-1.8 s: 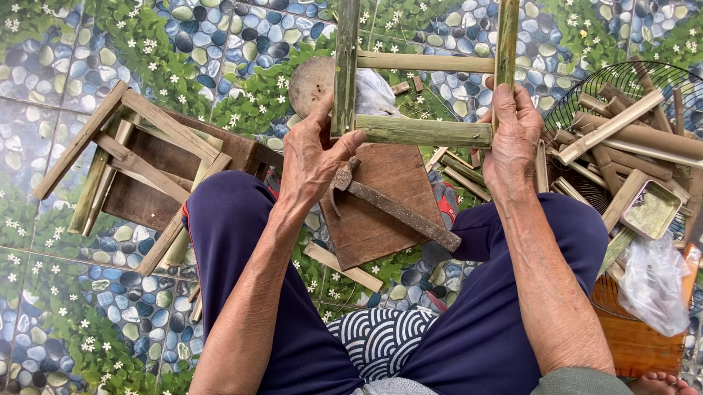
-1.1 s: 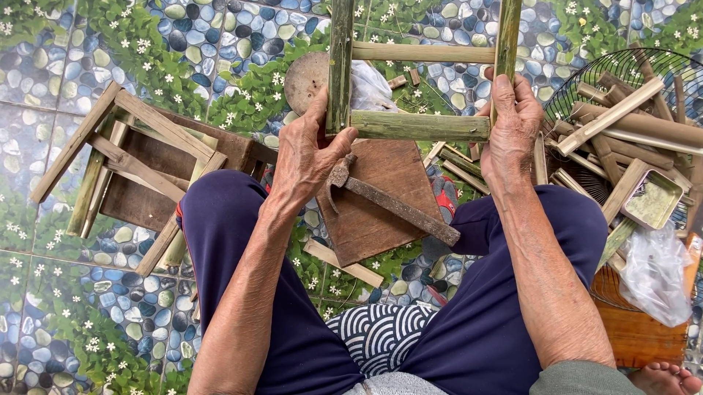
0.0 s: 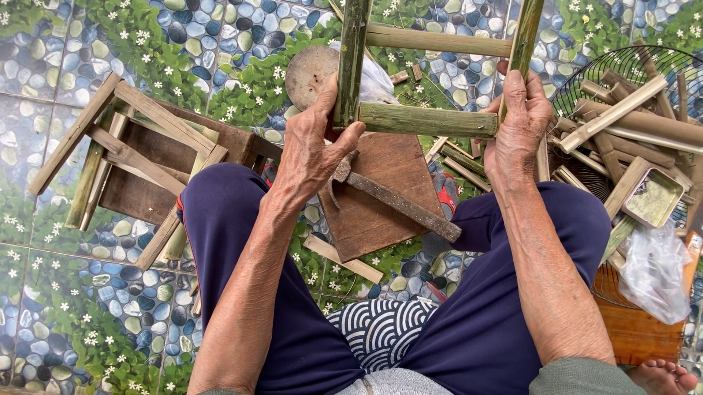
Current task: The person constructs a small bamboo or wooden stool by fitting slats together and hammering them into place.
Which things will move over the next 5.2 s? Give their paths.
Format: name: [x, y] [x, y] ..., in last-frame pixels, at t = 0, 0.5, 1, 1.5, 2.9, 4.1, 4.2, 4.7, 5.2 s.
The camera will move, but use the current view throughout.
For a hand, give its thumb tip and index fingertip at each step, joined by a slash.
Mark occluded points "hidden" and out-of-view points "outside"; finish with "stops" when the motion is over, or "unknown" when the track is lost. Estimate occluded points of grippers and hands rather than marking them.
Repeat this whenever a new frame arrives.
green bamboo stool frame: [437, 53] [429, 53] [419, 41] [411, 25] [353, 111] [337, 98] [335, 99] [338, 105] [380, 119]
left hand: [358, 123]/[341, 67] [343, 107]/[350, 100] [337, 104]/[336, 98] [357, 105]/[354, 100] [419, 148]/[415, 116] [368, 114]/[365, 104] [365, 112]/[361, 102] [360, 105]/[359, 96] [382, 119]/[379, 116]
right hand: [516, 74]/[502, 67] [512, 71]/[506, 63] [556, 68]/[498, 60] [451, 91]/[451, 78] [406, 124]/[394, 103] [394, 149]/[408, 132] [397, 146]/[408, 129] [410, 133]/[417, 115] [459, 100]/[450, 105]

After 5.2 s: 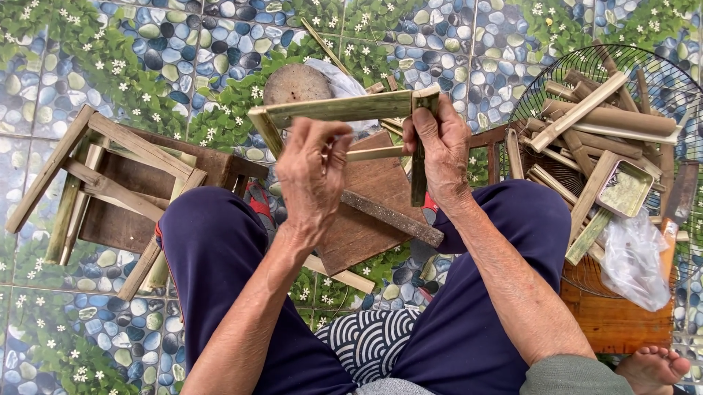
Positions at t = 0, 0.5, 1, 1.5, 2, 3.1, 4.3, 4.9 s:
green bamboo stool frame: [346, 132] [330, 188] [285, 143] [295, 164] [339, 195] [346, 225] stops
claw hammer: [379, 213] [379, 213] [362, 206] [392, 184] [479, 154] [362, 193] [369, 183] [361, 196]
left hand: [346, 131]/[344, 129] [317, 146]/[302, 160] [196, 117]/[205, 151] [214, 121]/[227, 147] [297, 147]/[296, 167] [316, 188]/[313, 207] [316, 199]/[314, 211] [316, 200]/[312, 210]
right hand: [419, 108]/[411, 114] [390, 120]/[384, 105] [378, 229]/[376, 193] [386, 183]/[389, 180] [455, 158]/[454, 140] [368, 202]/[375, 191] [369, 188]/[378, 180] [363, 205]/[374, 195]

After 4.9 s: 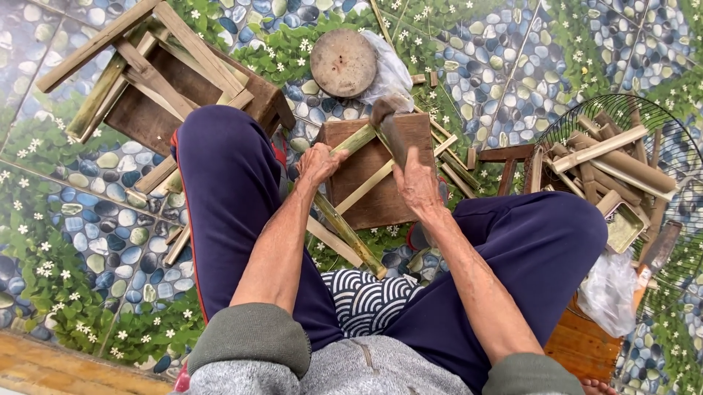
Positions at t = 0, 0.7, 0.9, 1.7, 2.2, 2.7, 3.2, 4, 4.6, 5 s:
green bamboo stool frame: [364, 187] [366, 186] [363, 186] [368, 179] [362, 124] [386, 45] [401, 28] [418, 57] [418, 68] [423, 68]
claw hammer: [400, 154] [411, 151] [452, 132] [435, 142] [457, 125] [424, 155] [397, 173] [418, 197] stops
left hand: [347, 153]/[338, 163] [350, 151]/[337, 157] [350, 151]/[333, 153] [360, 137]/[340, 145] [351, 80]/[317, 97] [304, 14]/[307, 53] [305, 7]/[327, 54] [360, 22]/[383, 79] [384, 34]/[399, 87] [365, 36]/[377, 87]
right hand: [394, 166]/[406, 160] [397, 158]/[405, 151] [433, 135]/[442, 144] [417, 152]/[426, 156] [437, 133]/[442, 152] [413, 164]/[428, 164] [396, 188]/[407, 166] [407, 160]/[413, 144] [405, 135]/[405, 124] [390, 177]/[406, 172]

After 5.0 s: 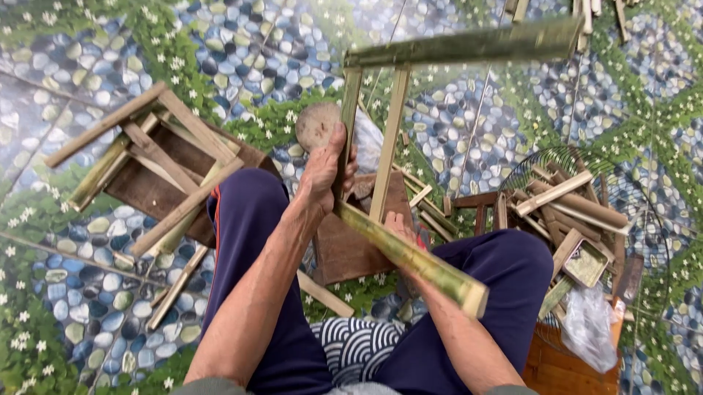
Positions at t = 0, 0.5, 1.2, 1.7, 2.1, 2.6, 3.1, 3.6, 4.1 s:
green bamboo stool frame: [391, 143] [363, 129] [359, 168] [317, 134] [326, 116] [338, 120] [335, 113] [283, 72] [258, 88]
claw hammer: [400, 247] [379, 230] [463, 234] [442, 234] [407, 235] [401, 234] [410, 249] stops
left hand: [341, 121]/[354, 158] [302, 134]/[323, 154] [306, 169]/[321, 185] [253, 144]/[272, 148] [250, 107]/[276, 111] [261, 102]/[279, 106] [286, 94]/[287, 97] [227, 76]/[247, 82] [227, 104]/[237, 121]
right hand: [374, 230]/[389, 225] [375, 238]/[388, 230] [433, 243]/[446, 236] [427, 236]/[433, 239] [392, 248]/[409, 237] [386, 246]/[404, 234] [357, 193]/[361, 178] [355, 160]/[354, 163] [340, 150]/[342, 154]

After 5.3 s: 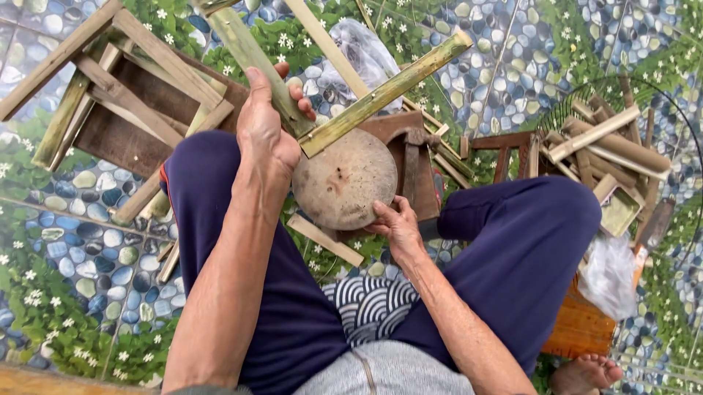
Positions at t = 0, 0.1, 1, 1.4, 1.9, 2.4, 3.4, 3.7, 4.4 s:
green bamboo stool frame: [327, 55] [335, 60] [355, 148] [343, 164] [351, 157] [356, 156] [371, 120] [369, 117] [376, 162]
claw hammer: [412, 176] [412, 176] [420, 185] [420, 210] [430, 208] [428, 215] [435, 181] [450, 185] [429, 174]
round stone-like disc: [344, 179] [350, 182] [371, 132] stops
left hand: [250, 70]/[286, 67] [258, 71]/[294, 70] [300, 164]/[312, 161] [297, 177]/[310, 177] [306, 171]/[312, 169] [310, 165]/[320, 163] [326, 117]/[337, 123] [319, 122]/[330, 124] [331, 153]/[339, 166]
right hand: [375, 203]/[384, 197] [378, 211]/[381, 210] [409, 199]/[428, 192] [408, 202]/[405, 205] [420, 210]/[429, 203] [414, 221]/[424, 214] [417, 190]/[427, 180] [432, 193]/[444, 184] [424, 174]/[424, 181]

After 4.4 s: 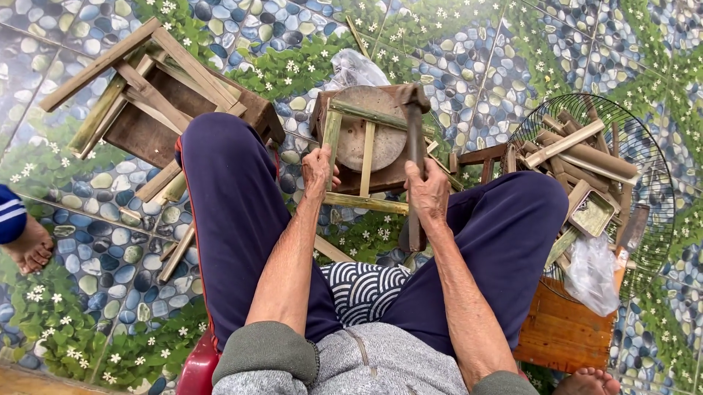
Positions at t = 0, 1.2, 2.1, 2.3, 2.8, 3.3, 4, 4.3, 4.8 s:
green bamboo stool frame: [368, 157] [368, 158] [368, 158] [369, 158] [370, 158] [372, 157] [381, 87] [423, 54] [431, 50]
claw hammer: [415, 159] [395, 147] [411, 137] [394, 145] [399, 144] [401, 142] [484, 123] [517, 128] [499, 124]
left hand: [328, 146]/[334, 158] [331, 151]/[338, 163] [331, 150]/[338, 163] [333, 150]/[339, 164] [335, 151]/[339, 166] [336, 151]/[340, 165] [344, 93]/[343, 112] [376, 95]/[381, 85] [384, 93]/[387, 83]
right hand: [411, 161]/[411, 169] [393, 158]/[400, 145] [402, 151]/[416, 143] [389, 159]/[401, 150] [394, 157]/[407, 153] [398, 154]/[406, 156] [474, 110]/[465, 114] [505, 114]/[498, 114] [485, 114]/[481, 113]

